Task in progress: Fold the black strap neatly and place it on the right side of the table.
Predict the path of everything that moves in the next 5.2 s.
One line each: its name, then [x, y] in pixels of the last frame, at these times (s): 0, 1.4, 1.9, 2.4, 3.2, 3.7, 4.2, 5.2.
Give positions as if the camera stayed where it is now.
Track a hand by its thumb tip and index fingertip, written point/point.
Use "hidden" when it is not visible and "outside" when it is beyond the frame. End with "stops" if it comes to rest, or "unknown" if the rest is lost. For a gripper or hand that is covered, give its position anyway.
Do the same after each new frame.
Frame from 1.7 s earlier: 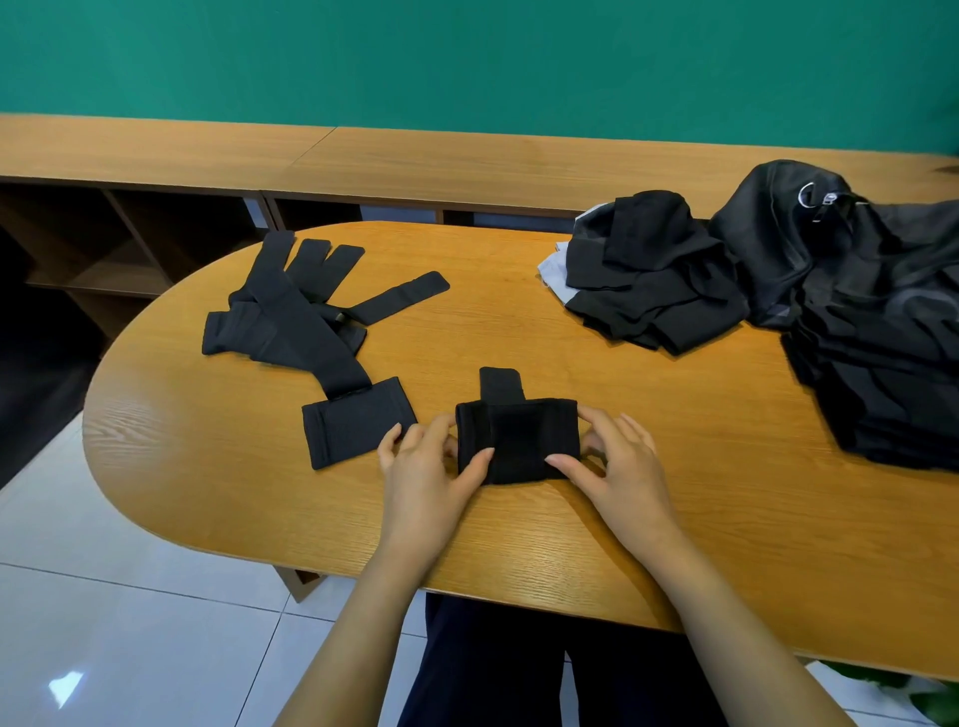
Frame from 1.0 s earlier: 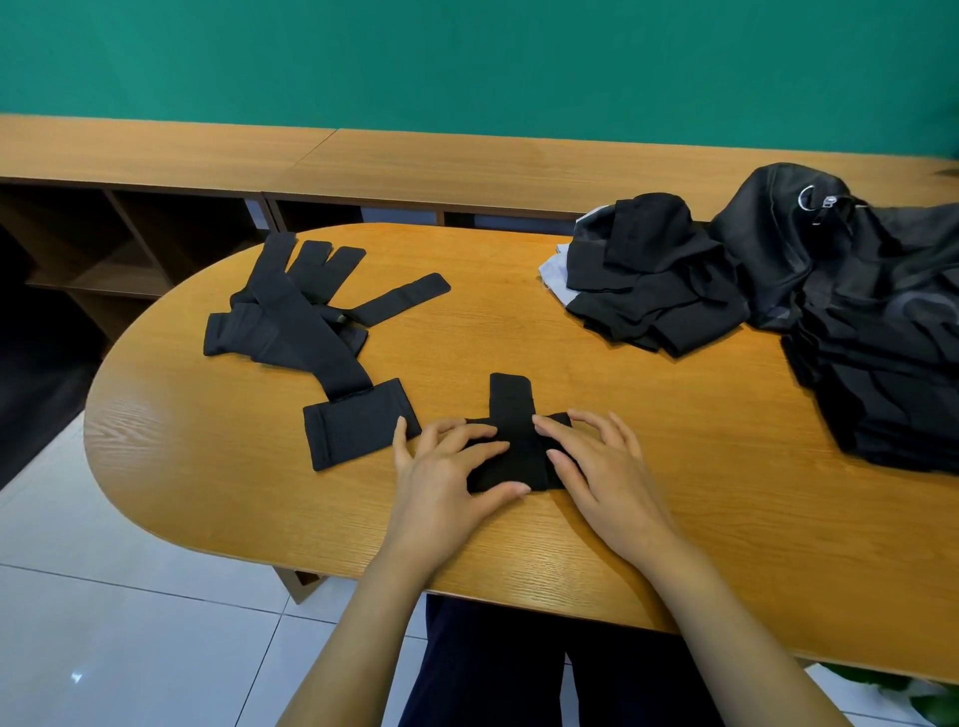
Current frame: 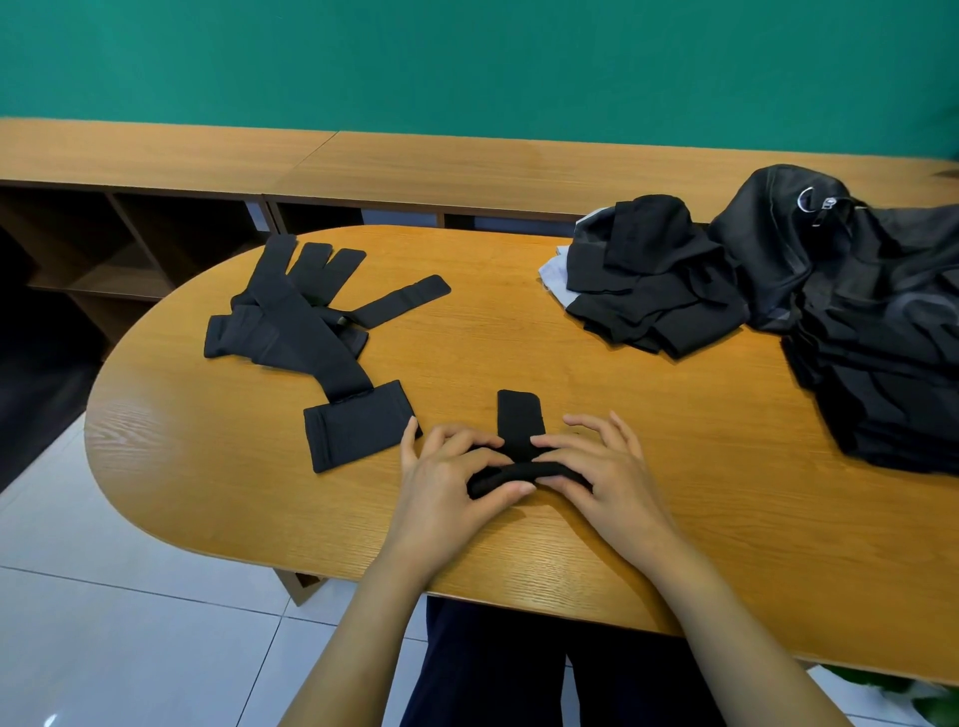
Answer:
black wrist wrap strap: [523, 466] [525, 438] [527, 448] [525, 439] [768, 411] [784, 412] stops
black wrist wrap strap: [357, 418] [357, 418] [357, 418] [357, 418] [357, 418] [357, 418] [357, 418] [512, 420]
left hand: [531, 478]/[516, 460] [492, 447]/[443, 378] [530, 488]/[508, 427] [514, 457]/[504, 434] [569, 472]/[552, 437] [562, 469]/[551, 436] [543, 462]/[534, 433] [397, 407]/[383, 382]
right hand: [542, 470]/[526, 453] [554, 448]/[581, 391] [570, 437]/[580, 402] [532, 495]/[524, 462] [744, 451]/[770, 409] [761, 450]/[787, 412] [667, 449]/[680, 396] [542, 453]/[532, 417]

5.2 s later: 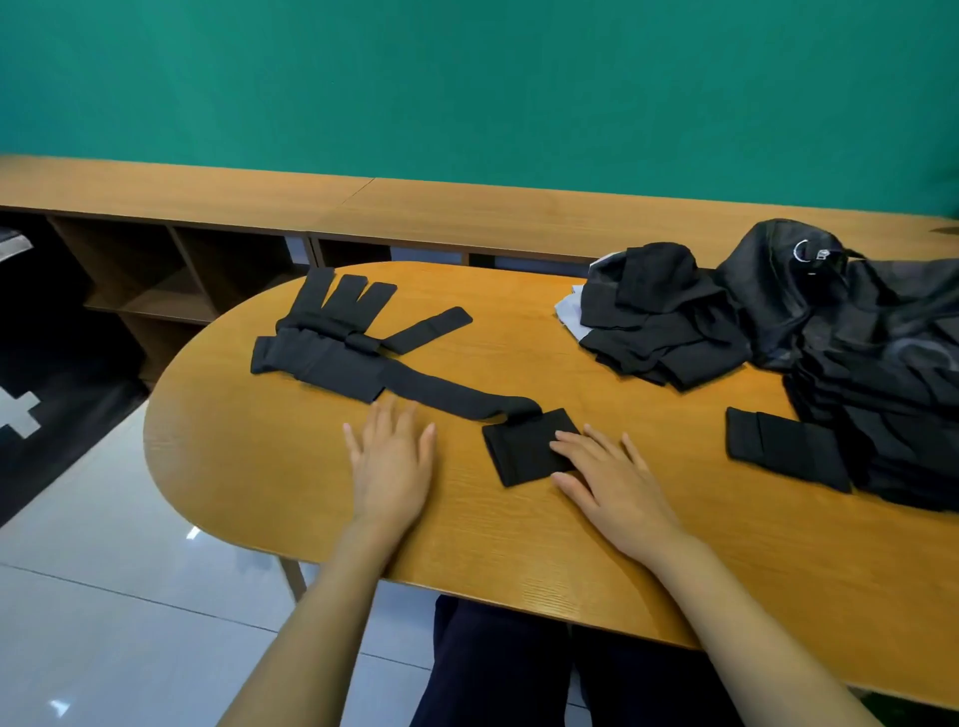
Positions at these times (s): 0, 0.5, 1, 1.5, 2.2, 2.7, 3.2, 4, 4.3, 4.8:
black wrist wrap strap: [527, 441] [568, 457] [549, 463] [549, 474] [558, 485] [558, 465] [553, 469] [551, 473] [554, 481] [553, 489]
left hand: [424, 422]/[412, 400] [431, 416]/[410, 391] [552, 502]/[543, 464] [542, 488]/[541, 492] [547, 494]/[546, 481] [530, 480]/[521, 439] [522, 479]/[514, 428] [548, 491]/[545, 478] [559, 501]/[548, 484] [552, 504]/[550, 491]
right hand: [555, 470]/[547, 438] [592, 493]/[582, 462] [573, 493]/[563, 470] [565, 510]/[564, 483] [575, 496]/[576, 467] [587, 485]/[604, 430] [588, 488]/[604, 438] [564, 513]/[559, 469] [574, 504]/[563, 489] [568, 514]/[561, 483]

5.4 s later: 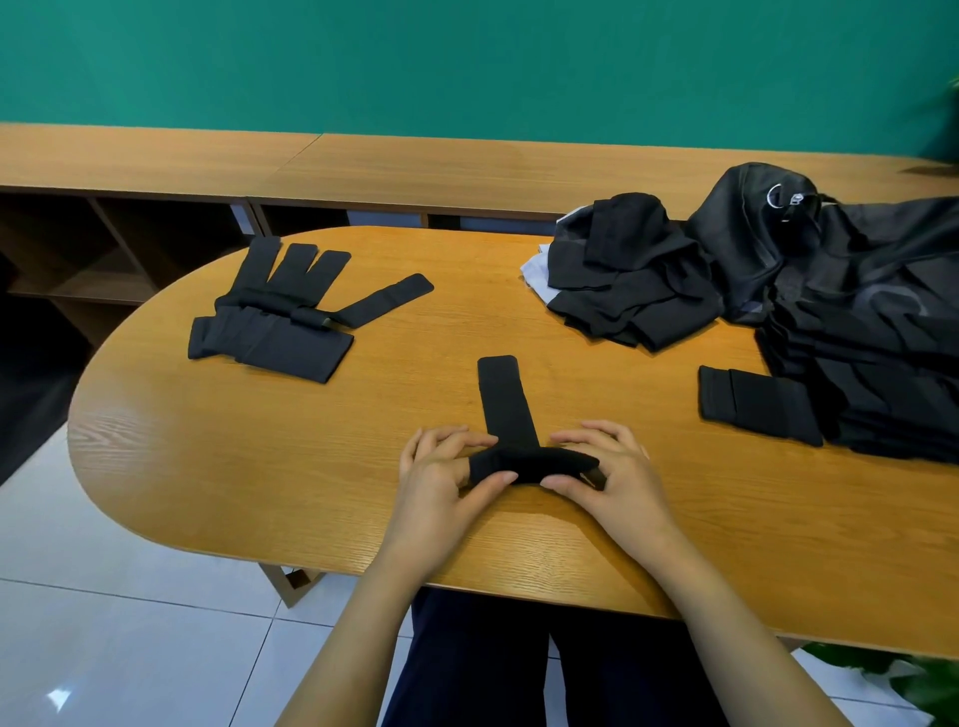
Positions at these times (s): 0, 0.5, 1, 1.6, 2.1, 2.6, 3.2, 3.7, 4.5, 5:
black wrist wrap strap: [523, 457] [520, 437] [521, 450] [515, 448] [522, 461] [521, 466] [525, 452] [532, 450] [531, 427] [772, 388]
left hand: [511, 468]/[505, 459] [491, 456]/[474, 476] [488, 460]/[469, 455] [518, 482]/[510, 447] [526, 492]/[518, 461] [517, 480]/[511, 459] [504, 464]/[497, 423] [502, 460]/[483, 416] [504, 455]/[488, 418] [518, 444]/[499, 405]
right hand: [544, 471]/[542, 442] [549, 462]/[558, 446] [544, 467]/[570, 439] [531, 485]/[520, 445] [546, 475]/[532, 458] [539, 480]/[532, 458] [549, 468]/[548, 444] [553, 454]/[581, 394] [518, 498]/[515, 457] [733, 433]/[757, 423]

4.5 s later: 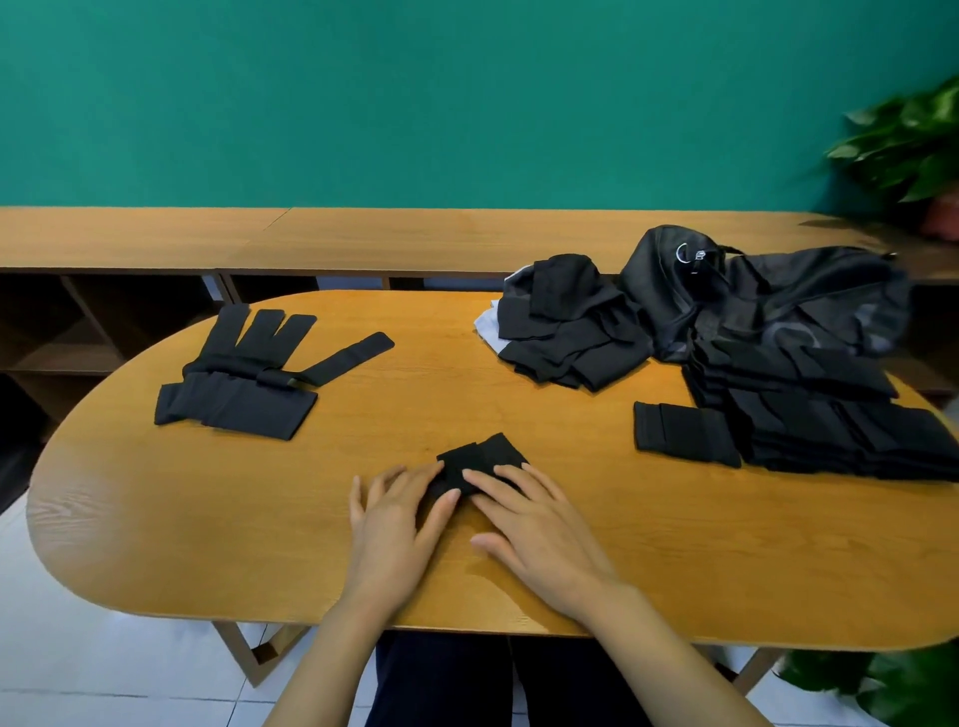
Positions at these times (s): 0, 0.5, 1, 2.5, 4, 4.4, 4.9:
black wrist wrap strap: [479, 465] [691, 417] stops
black wrist wrap strap: [265, 406] [265, 406] [265, 406] [418, 452] [472, 505] [469, 508] [466, 486]
left hand: [455, 492]/[445, 460] [470, 482]/[455, 447] [466, 483]/[453, 451] [423, 487]/[417, 440] [470, 529]/[466, 505] [450, 509]/[451, 502] [442, 504]/[432, 476]
right hand: [471, 532]/[471, 495] [661, 458]/[687, 449] [636, 462]/[642, 428] [451, 471]/[442, 457] [485, 514]/[484, 496] [474, 523]/[483, 487] [493, 506]/[502, 454]

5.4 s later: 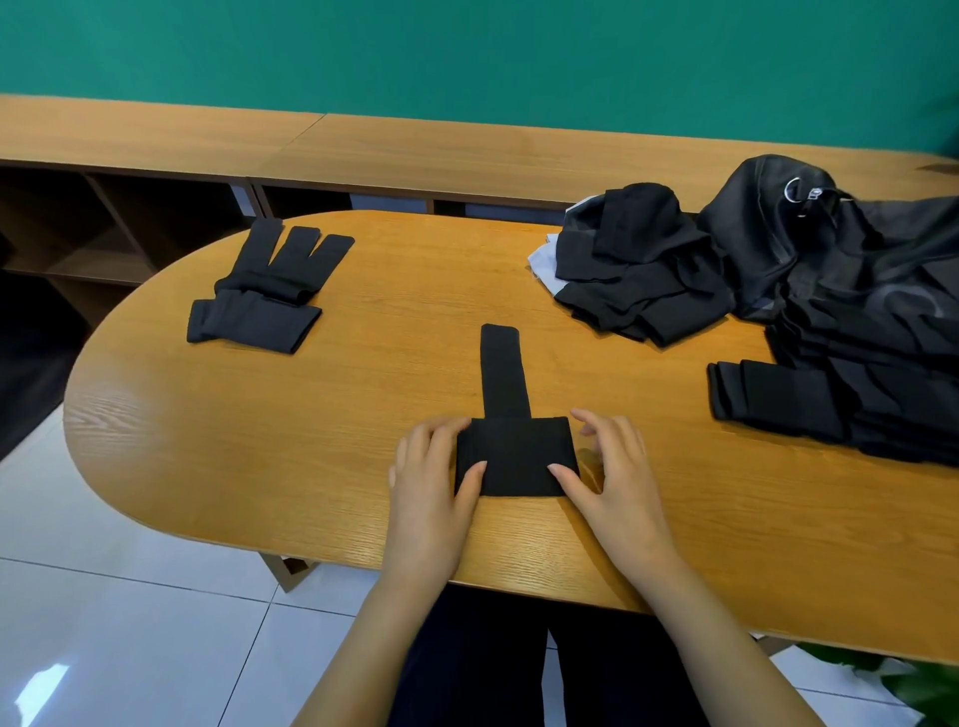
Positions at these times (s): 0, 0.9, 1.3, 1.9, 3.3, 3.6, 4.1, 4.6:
black wrist wrap strap: [515, 451] [514, 447] [517, 451] [521, 471] [507, 442] [513, 449] [511, 423] [484, 366]
left hand: [483, 459]/[469, 414] [513, 477]/[508, 449] [518, 478]/[511, 461] [522, 482]/[516, 469] [473, 454]/[427, 393] [472, 446]/[448, 401] [515, 459]/[501, 397] [489, 391]/[478, 361]
right hand: [550, 460]/[568, 404] [522, 492]/[523, 434] [537, 480]/[524, 463] [533, 487]/[525, 462] [553, 460]/[579, 395] [554, 457]/[565, 409] [537, 437]/[521, 402] [492, 394]/[489, 358]

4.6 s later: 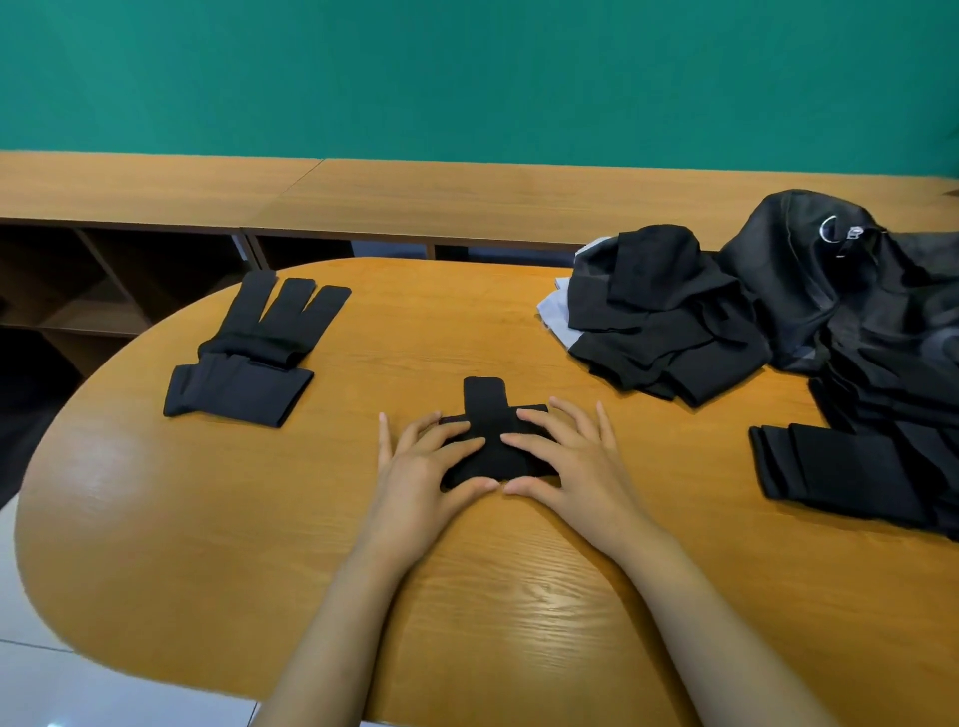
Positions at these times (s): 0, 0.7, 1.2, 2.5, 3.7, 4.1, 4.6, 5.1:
black wrist wrap strap: [493, 442] [495, 447] [497, 452] [495, 448] [781, 428] [837, 451] [844, 458] [844, 458]
left hand: [499, 477]/[486, 433] [496, 475]/[490, 445] [485, 460]/[481, 443] [497, 481]/[478, 419] [536, 480]/[514, 443] [535, 485]/[518, 444] [538, 486]/[524, 448] [351, 417]/[317, 391]
right hand: [503, 478]/[497, 429] [518, 454]/[500, 442] [514, 461]/[511, 406] [530, 448]/[531, 396] [754, 506]/[765, 467] [820, 527]/[827, 499] [774, 518]/[767, 451] [514, 489]/[515, 435]

